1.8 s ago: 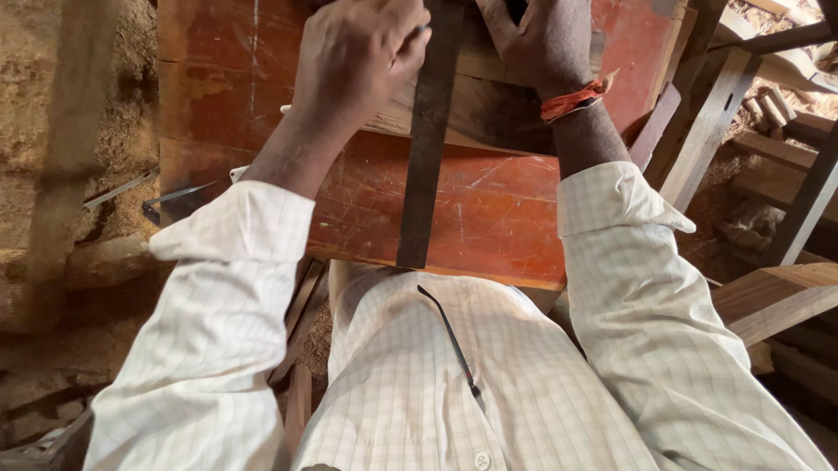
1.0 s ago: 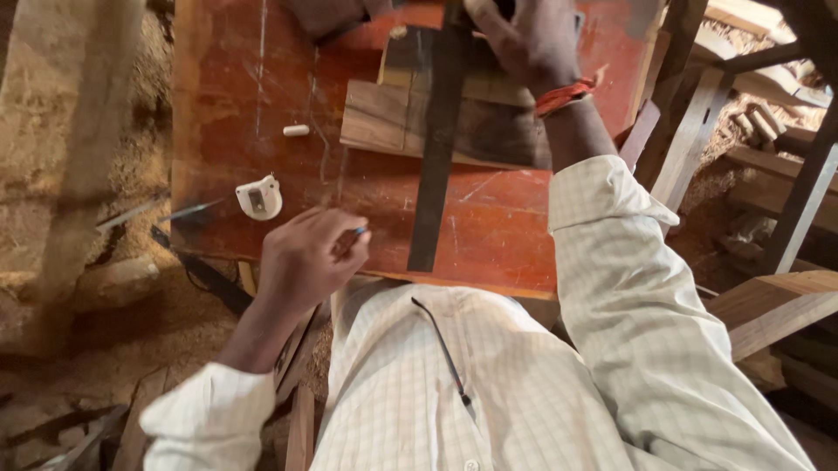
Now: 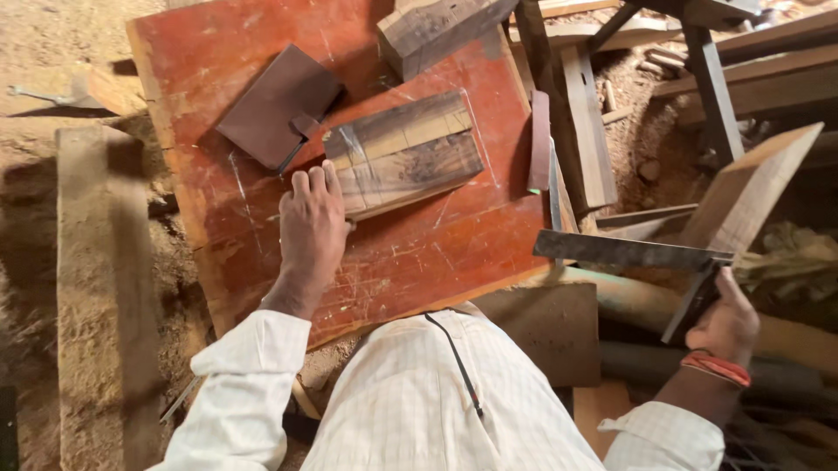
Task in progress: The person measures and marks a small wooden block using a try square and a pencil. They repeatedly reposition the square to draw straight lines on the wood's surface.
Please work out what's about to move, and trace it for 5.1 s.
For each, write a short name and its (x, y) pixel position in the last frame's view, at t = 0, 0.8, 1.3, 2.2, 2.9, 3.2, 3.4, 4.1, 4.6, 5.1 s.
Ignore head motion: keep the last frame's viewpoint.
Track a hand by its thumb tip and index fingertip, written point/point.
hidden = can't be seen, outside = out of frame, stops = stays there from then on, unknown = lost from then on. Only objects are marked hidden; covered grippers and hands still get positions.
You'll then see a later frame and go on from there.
metal try square: (655, 255) (701, 291) (630, 262) (434, 284) (472, 343) (329, 344) (341, 298) hidden hidden hidden
dark brown wooden block: (399, 177) (405, 241) (420, 255) (415, 328) stops
left hand: (344, 221)/(323, 156) (347, 290)/(344, 247) (390, 309)/(364, 240) (460, 412)/(453, 389) (482, 456)/(463, 439) (393, 410)/(374, 406) (372, 380)/(369, 361) (520, 375)/(527, 348) (523, 365)/(529, 340) (491, 395)/(506, 366)
right hand: (727, 267)/(715, 263) (670, 345)/(645, 343) (615, 341)/(589, 338) (464, 368)/(444, 355) (495, 349)/(483, 355) (594, 347)/(581, 349) (580, 377)/(575, 383) (470, 386)/(474, 386) (451, 365)/(449, 369) (477, 370)/(482, 362)

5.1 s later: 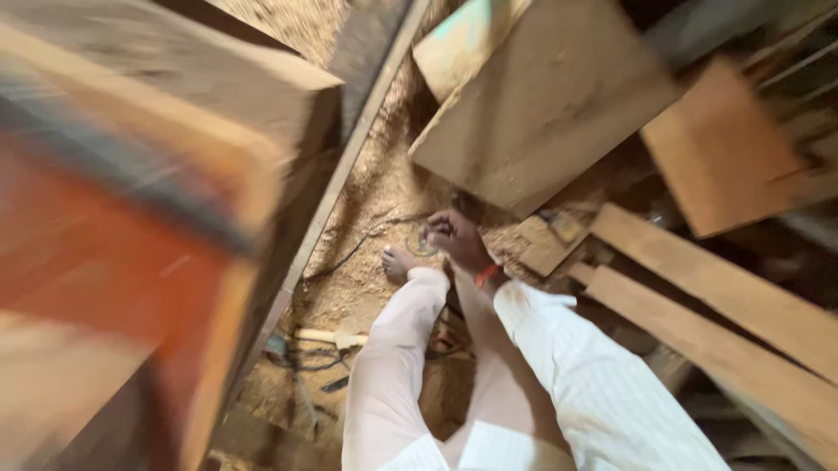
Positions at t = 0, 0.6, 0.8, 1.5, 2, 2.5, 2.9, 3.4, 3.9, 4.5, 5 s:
metal try square: hidden (116, 299) (64, 406) (343, 142) (61, 317) outside outside outside outside outside outside
short blue pencil: hidden (401, 365) (416, 355) (479, 314) (325, 404) outside (249, 436) (214, 372) (143, 395) (69, 421) (58, 438)
left hand: (410, 298)/(393, 253) (317, 422)/(270, 378) outside outside outside outside/(51, 442) outside/(44, 430) outside/(53, 420) outside/(50, 425) outside/(56, 443) outside/(69, 440)
right hand: (430, 236)/(430, 223) (427, 357)/(414, 353) (319, 449)/(309, 441) (486, 307)/(467, 282) (268, 418)/(259, 402) outside (238, 412)/(229, 398) (226, 381)/(223, 359) (160, 413)/(149, 382) (110, 419)/(60, 407) (87, 430)/(49, 433)

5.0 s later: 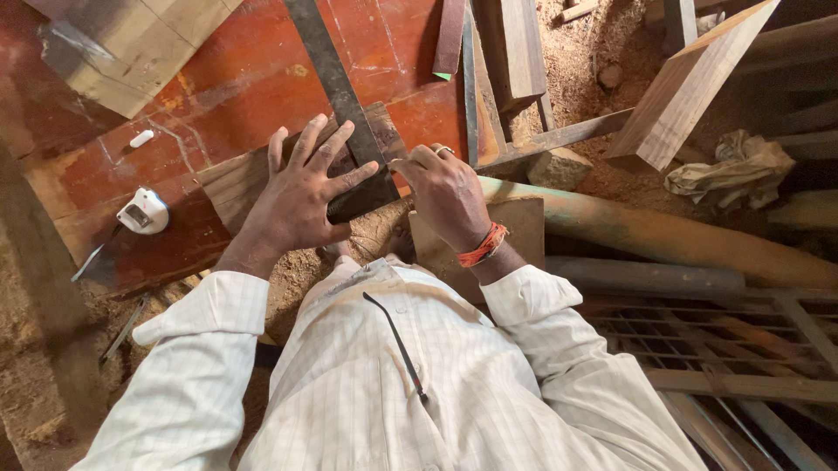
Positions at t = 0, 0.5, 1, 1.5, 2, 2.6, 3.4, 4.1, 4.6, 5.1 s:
metal try square: (338, 92) (338, 85) (338, 83) (337, 75) (340, 82) (343, 80) (343, 77) (347, 75) (348, 85) (311, 219)
short blue pencil: (394, 169) (386, 147) (378, 125) (369, 103) (445, 199) (409, 163) (393, 133) (380, 107) (437, 198) (494, 194)
left hand: (349, 231)/(376, 174) (345, 233)/(376, 173) (346, 235)/(376, 172) (347, 231)/(377, 170) (352, 229)/(379, 168) (354, 222)/(383, 163) (354, 228)/(383, 163) (356, 230)/(384, 167) (356, 230)/(384, 168) (263, 276)/(273, 246)
right hand: (409, 175)/(394, 165) (397, 131)/(388, 123) (406, 154)/(390, 147) (375, 106)/(376, 100) (448, 206)/(442, 192) (417, 172)/(412, 160) (408, 163)/(402, 153) (388, 116)/(384, 109) (442, 202)/(440, 194) (487, 216)/(480, 198)

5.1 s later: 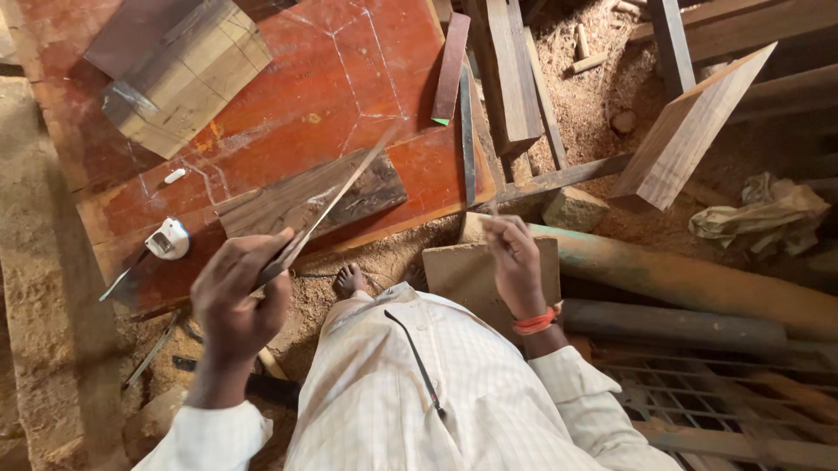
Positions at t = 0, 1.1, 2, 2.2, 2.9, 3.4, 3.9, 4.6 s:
metal try square: (321, 216) (546, 189) (342, 122) (341, 120) (356, 125) (354, 129) (358, 133) (358, 138)
short blue pencil: (495, 213) hidden (401, 163) (401, 172) (417, 181) (414, 179) (413, 183) (433, 161)
dark brown wooden block: (312, 204) (297, 137) stops
left hand: (276, 262)/(286, 236) (315, 145)/(306, 107) (320, 85)/(301, 43) (319, 73)/(293, 30) (324, 75)/(299, 60) (321, 87)/(294, 70) (328, 92)/(297, 72) (327, 94)/(295, 73)
right hand: (489, 233)/(483, 218) (523, 233)/(533, 224) (383, 195)/(389, 153) (386, 202)/(387, 169) (402, 213)/(402, 182) (390, 219)/(400, 176) (389, 224)/(400, 181) (437, 175)/(439, 175)

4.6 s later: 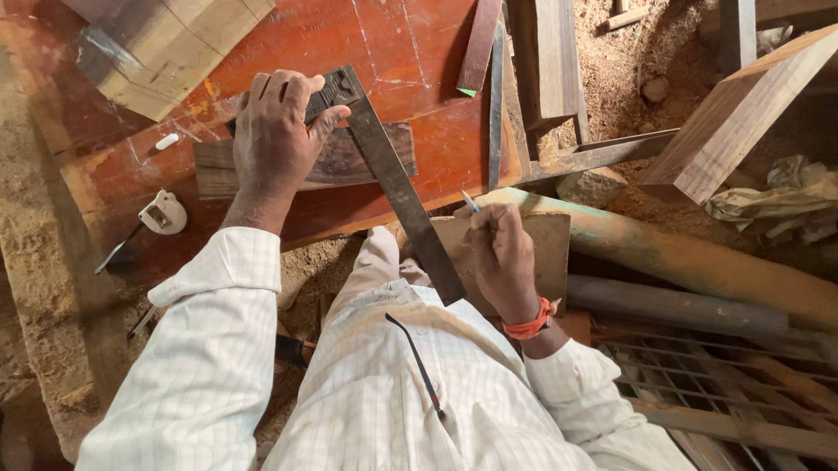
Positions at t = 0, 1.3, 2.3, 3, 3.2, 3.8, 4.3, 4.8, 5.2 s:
metal try square: (386, 165) (386, 169) (382, 173) (387, 172) (386, 168) (385, 171) (388, 171) (368, 235) (550, 192)
short blue pencil: (473, 204) (407, 176) hidden hidden (432, 170) (452, 203) (467, 229) (537, 235) hidden
dark brown wooden block: (314, 160) (314, 160) (314, 160) (314, 160) (314, 160) (314, 160) (314, 160) (314, 160) (300, 172)
left hand: (352, 114)/(315, 86) (350, 117)/(312, 87) (346, 118)/(309, 88) (351, 119)/(311, 92) (350, 120)/(311, 89) (347, 118)/(310, 88) (347, 119)/(309, 88) (308, 215)/(252, 177) (406, 218)/(371, 161)
right hand: (476, 220)/(478, 221) (431, 203)/(412, 173) (408, 164)/(392, 141) (438, 205)/(421, 193) (444, 186)/(431, 170) (410, 153)/(389, 134) (487, 240)/(483, 230) (511, 293)/(523, 244) (560, 258)/(579, 241)

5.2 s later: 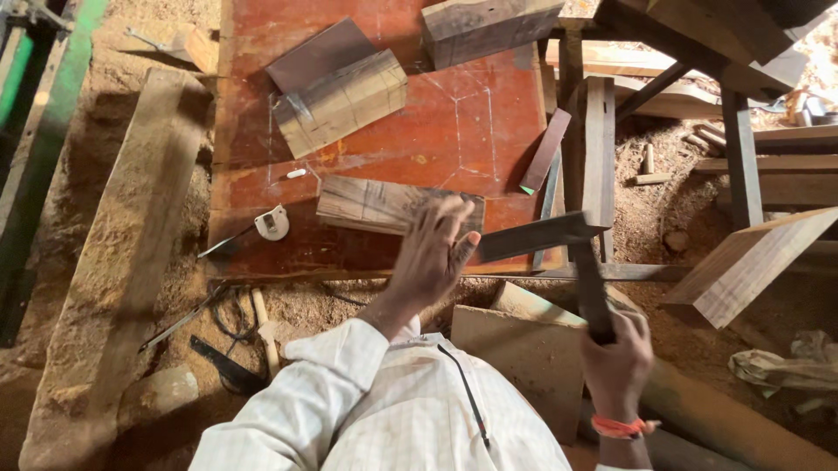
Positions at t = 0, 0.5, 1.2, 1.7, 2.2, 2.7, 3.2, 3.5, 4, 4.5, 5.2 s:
metal try square: (585, 268) (671, 300) (539, 235) (428, 234) stops
short blue pencil: hidden hidden hidden (460, 243) (487, 258) (500, 262) (483, 258) (471, 246) (462, 199) (438, 183) (430, 182)
left hand: (483, 244)/(468, 199) (440, 258)/(471, 249) (404, 262)/(379, 195) (414, 188)/(381, 151) (416, 183)/(381, 159) (414, 184)/(382, 154) stops
right hand: (588, 325)/(606, 313) (631, 328)/(649, 329) (529, 275)/(543, 247) (439, 271)/(450, 233) (478, 277)/(476, 254) (496, 268)/(497, 256) (486, 267)/(483, 255) (472, 255)/(474, 240) (461, 204)/(463, 192) (446, 186)/(445, 181) (450, 179)/(451, 182)

